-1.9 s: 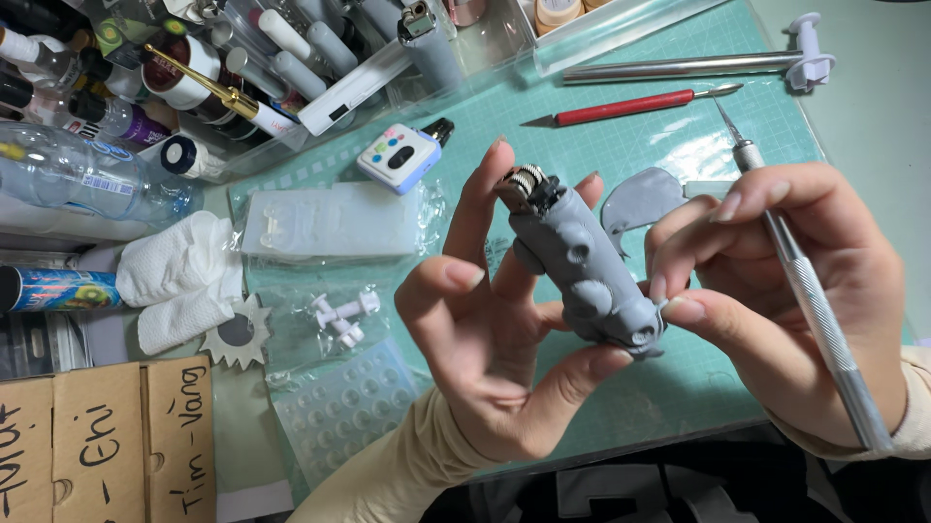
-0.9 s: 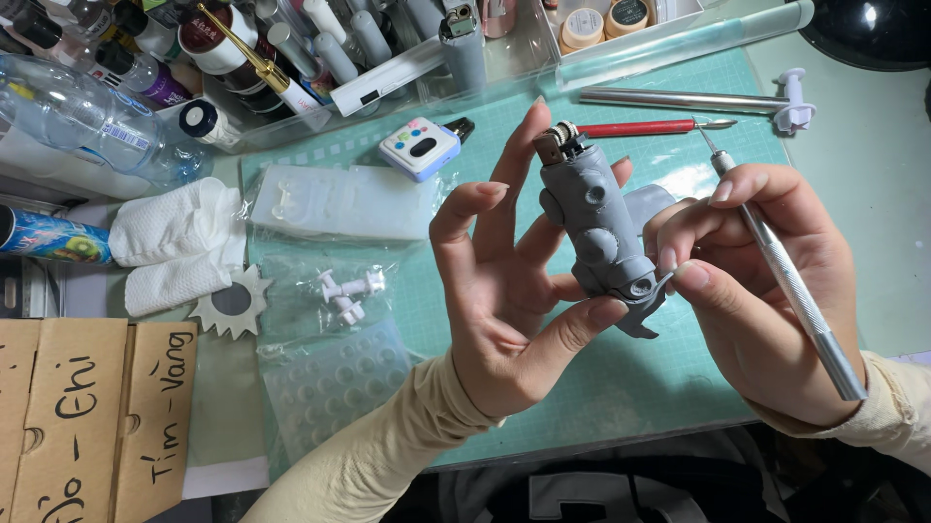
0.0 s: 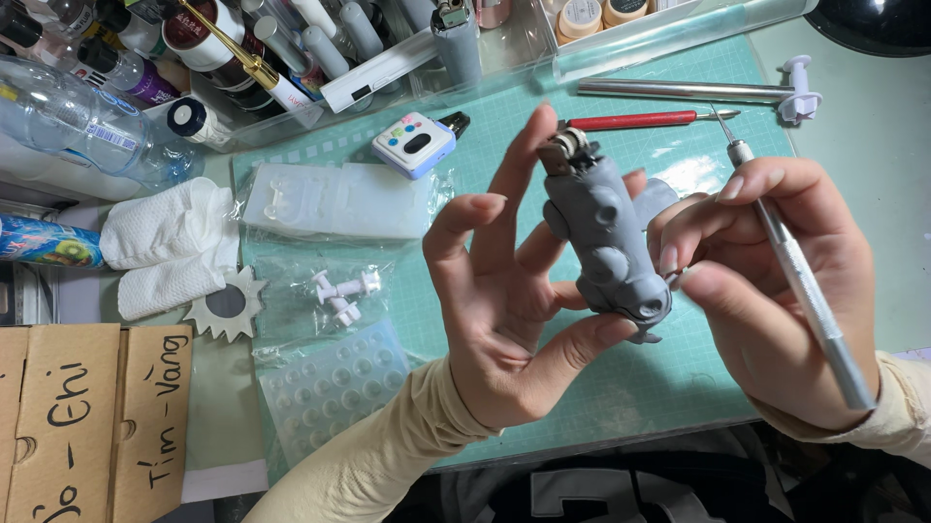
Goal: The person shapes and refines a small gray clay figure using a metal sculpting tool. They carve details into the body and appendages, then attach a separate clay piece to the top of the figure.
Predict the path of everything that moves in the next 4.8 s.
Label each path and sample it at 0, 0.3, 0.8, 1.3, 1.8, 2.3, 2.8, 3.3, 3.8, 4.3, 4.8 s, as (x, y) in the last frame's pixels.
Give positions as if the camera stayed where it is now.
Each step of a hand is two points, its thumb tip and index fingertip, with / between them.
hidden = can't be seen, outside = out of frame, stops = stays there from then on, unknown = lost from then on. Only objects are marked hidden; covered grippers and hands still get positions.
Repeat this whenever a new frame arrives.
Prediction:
gray clay-covered lighter: (605, 230) (546, 209) (552, 214) (528, 196) (581, 216) (586, 193) (604, 205) (593, 206) (597, 202) (597, 211) (602, 212)
silver craft knife: (794, 261) (805, 345) (763, 328) (732, 337) (771, 245) (762, 204) (750, 195) (747, 227) (756, 226) (759, 240) (761, 248)
left hand: (627, 332)/(501, 211) (590, 295)/(445, 202) (596, 292)/(458, 220) (573, 271)/(418, 187) (615, 298)/(496, 201) (612, 274)/(508, 187) (607, 285)/(528, 195) (601, 273)/(506, 210) (564, 264)/(505, 219) (574, 259)/(511, 226) (583, 264)/(511, 242)
right hand: (703, 271)/(739, 212) (728, 315)/(755, 267) (688, 340)/(710, 282) (652, 339)/(692, 295) (643, 319)/(665, 210) (643, 281)/(649, 190) (648, 281)/(636, 197) (639, 299)/(636, 196) (644, 280)/(641, 195) (645, 302)/(654, 202) (648, 298)/(662, 191)

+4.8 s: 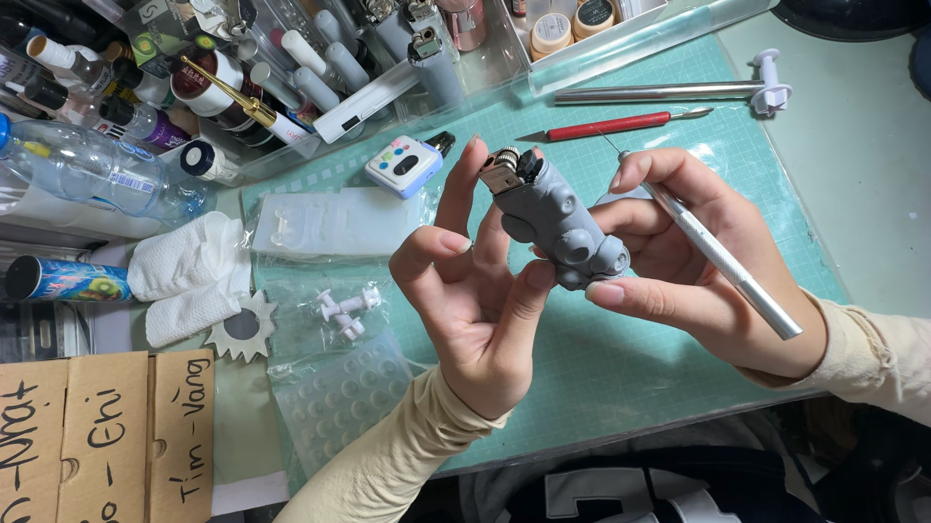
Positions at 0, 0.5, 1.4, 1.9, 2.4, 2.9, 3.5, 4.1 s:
gray clay-covered lighter: (556, 218) (549, 219) (585, 273) (603, 294) (532, 245) (505, 238) (513, 240) (512, 241)
silver craft knife: (706, 240) (691, 236) (722, 254) (721, 255) (806, 216) (750, 343) (716, 348) (720, 347)
left hand: (543, 267)/(468, 252) (516, 239)/(506, 150) (564, 280)/(568, 189) (577, 309)/(600, 228) (491, 241)/(510, 158) (489, 254)/(473, 185) (504, 257)/(479, 190) (505, 256)/(481, 194)
right hand: (609, 294)/(614, 194) (601, 291)/(605, 200) (628, 362)/(623, 260) (643, 371)/(631, 268) (678, 230)/(660, 181) (675, 368)/(658, 338) (641, 345)/(635, 313) (644, 346)/(638, 310)

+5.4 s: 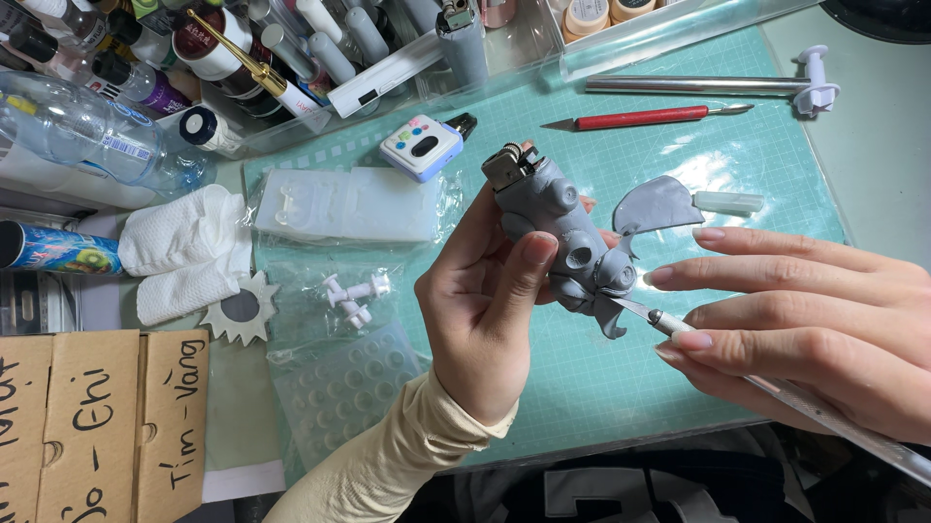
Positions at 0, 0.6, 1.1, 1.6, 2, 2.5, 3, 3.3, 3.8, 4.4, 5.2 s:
gray clay-covered lighter: (560, 227) (555, 227) (548, 226) (557, 233) (552, 230) (586, 249) (606, 268) (615, 279) (633, 297) (635, 312) (631, 307)
silver craft knife: (768, 386) (766, 391) (767, 395) (770, 402) (769, 402) (778, 391) (784, 397) (788, 404) (797, 416) (807, 415) (804, 412)
curved gray clay scrap: (608, 317) (603, 312) (600, 314) (591, 332) (581, 330) (579, 363) (575, 381) (575, 393) (571, 411) stops
left hand: (543, 242)/(529, 166) (540, 244)/(518, 164) (535, 239)/(518, 162) (530, 238)/(528, 153) (519, 230)/(526, 158) (545, 237)/(575, 170) (569, 245)/(608, 185) (578, 253)/(628, 205) (592, 275)/(645, 238) (589, 281)/(653, 252) (590, 278)/(649, 256)
right hand: (668, 364)/(681, 329) (666, 372)/(676, 333) (668, 376)/(679, 338) (673, 388)/(667, 345) (672, 390)/(671, 347) (692, 400)/(691, 364) (705, 409)/(702, 379) (705, 418)/(710, 393) (718, 434)/(727, 410) (729, 430)/(746, 408) (724, 430)/(739, 409)

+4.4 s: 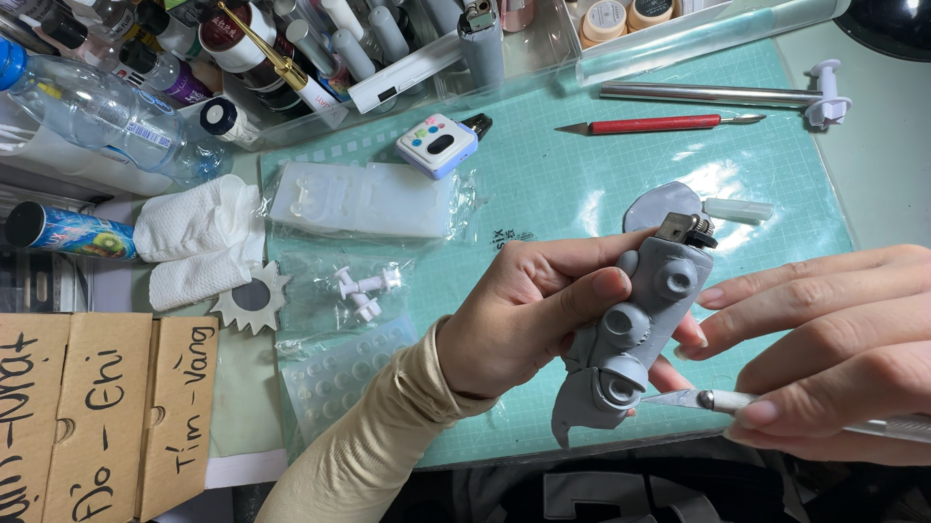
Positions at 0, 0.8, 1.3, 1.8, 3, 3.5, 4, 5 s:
gray clay-covered lighter: (650, 308) (647, 303) (648, 302) (650, 303) (567, 234) (580, 246) (574, 244) (560, 235)
silver craft knife: (818, 415) (815, 412) (816, 413) (815, 407) (819, 299) (827, 299) (825, 296) (817, 306)
curved gray clay scrap: (579, 408) (578, 404) (578, 404) (579, 402) hidden (668, 329) (674, 331) (661, 331)
left hand: (607, 274)/(668, 250) (609, 271)/(665, 254) (609, 271)/(667, 254) (608, 270)/(667, 271) (539, 252)/(503, 155) (558, 257)/(513, 169) (540, 256)/(508, 162) (518, 248)/(498, 154)
right hand: (738, 428)/(757, 406) (732, 428)/(751, 406) (736, 430)/(752, 406) (747, 422)/(757, 397) (701, 313)/(752, 280) (692, 322)/(764, 291) (698, 327)/(768, 297) (688, 331)/(763, 305)

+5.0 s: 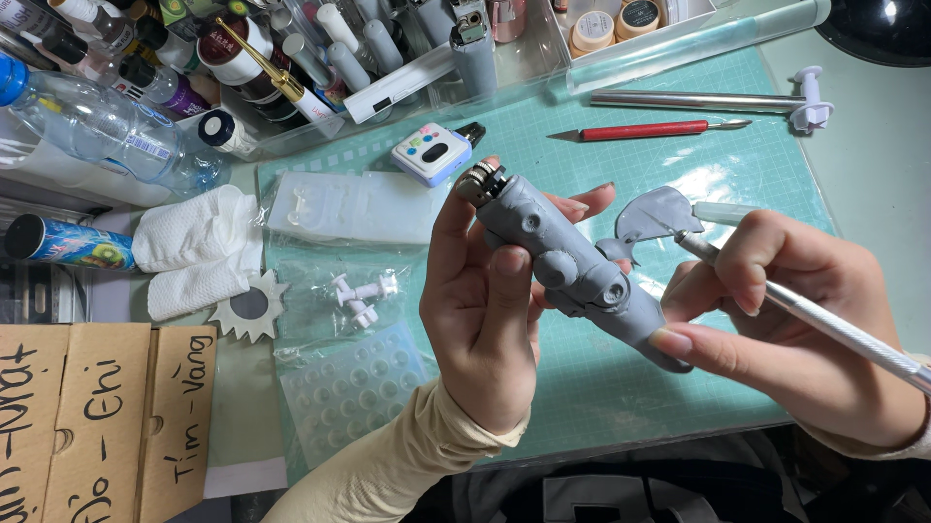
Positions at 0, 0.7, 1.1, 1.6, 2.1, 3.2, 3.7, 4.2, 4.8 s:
gray clay-covered lighter: (550, 243) (567, 252) (546, 242) (526, 263) (458, 205) (558, 250) (550, 258) stops
silver craft knife: (797, 305) (809, 309) (807, 325) (799, 331) (682, 317) (784, 338) (794, 332) (791, 357) (789, 363)
curved gray clay scrap: (647, 331) (646, 335) (634, 334) (629, 338) (602, 297) (578, 316) stops
left hand: (510, 256)/(488, 168) (540, 268)/(507, 176) (512, 256)/(486, 168) (521, 292)/(445, 214) (442, 223)/(375, 169) (559, 268)/(479, 211) (558, 272)/(468, 220) (552, 273)/(468, 207) (550, 268)/(462, 193)
right hand: (677, 334)/(747, 307) (684, 315)/(746, 279) (683, 341)/(755, 308) (675, 355)/(750, 325) (617, 317)/(639, 291) (656, 325)/(721, 321) (680, 350)/(773, 375) (833, 393)/(758, 345) (761, 397)/(729, 359)

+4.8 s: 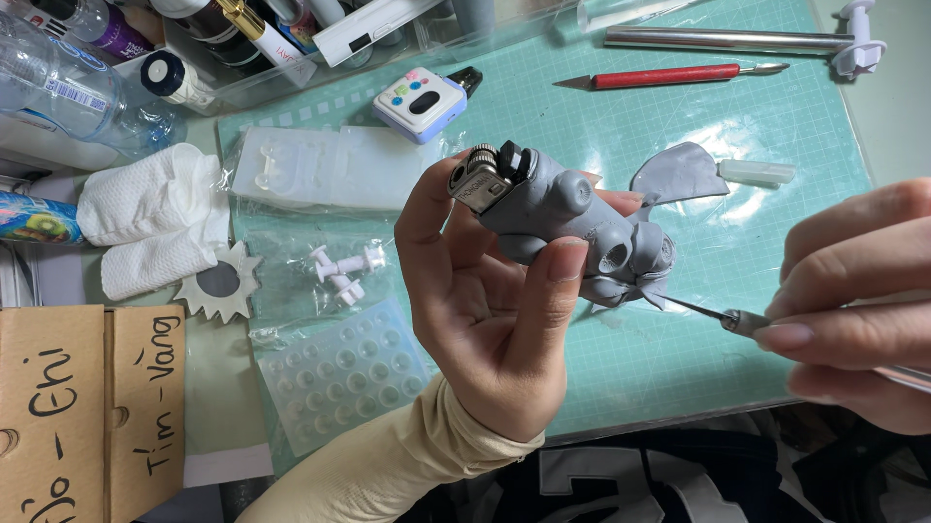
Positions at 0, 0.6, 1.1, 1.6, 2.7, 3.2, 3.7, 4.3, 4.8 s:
gray clay-covered lighter: (567, 225) (567, 226) (561, 215) (555, 219) (582, 234) (584, 237) (589, 257) (522, 143) (642, 215)
silver craft knife: (829, 349) (822, 344) (812, 344) (815, 346) (874, 361) (854, 316) (871, 274) (792, 239) (837, 181)
tiny gray clay trimming: (655, 296) (650, 300) (644, 292) (642, 297) (669, 298) (667, 278) (672, 275) (648, 205) hidden
left hand: (572, 245)/(461, 146) (573, 250)/(466, 160) (567, 242)/(466, 153) (553, 241)/(456, 146) (591, 253)/(495, 171) (610, 272)/(497, 199) (621, 301)/(498, 230) (495, 160)/(456, 72) (620, 243)/(597, 128)
right hand: (789, 381)/(763, 344) (752, 354)/(753, 332) (741, 350)/(729, 333) (750, 349)/(746, 334) (733, 356)/(707, 342) (729, 326)/(736, 290) (692, 306)/(742, 289) (703, 224)/(732, 208) (687, 314)/(793, 176)

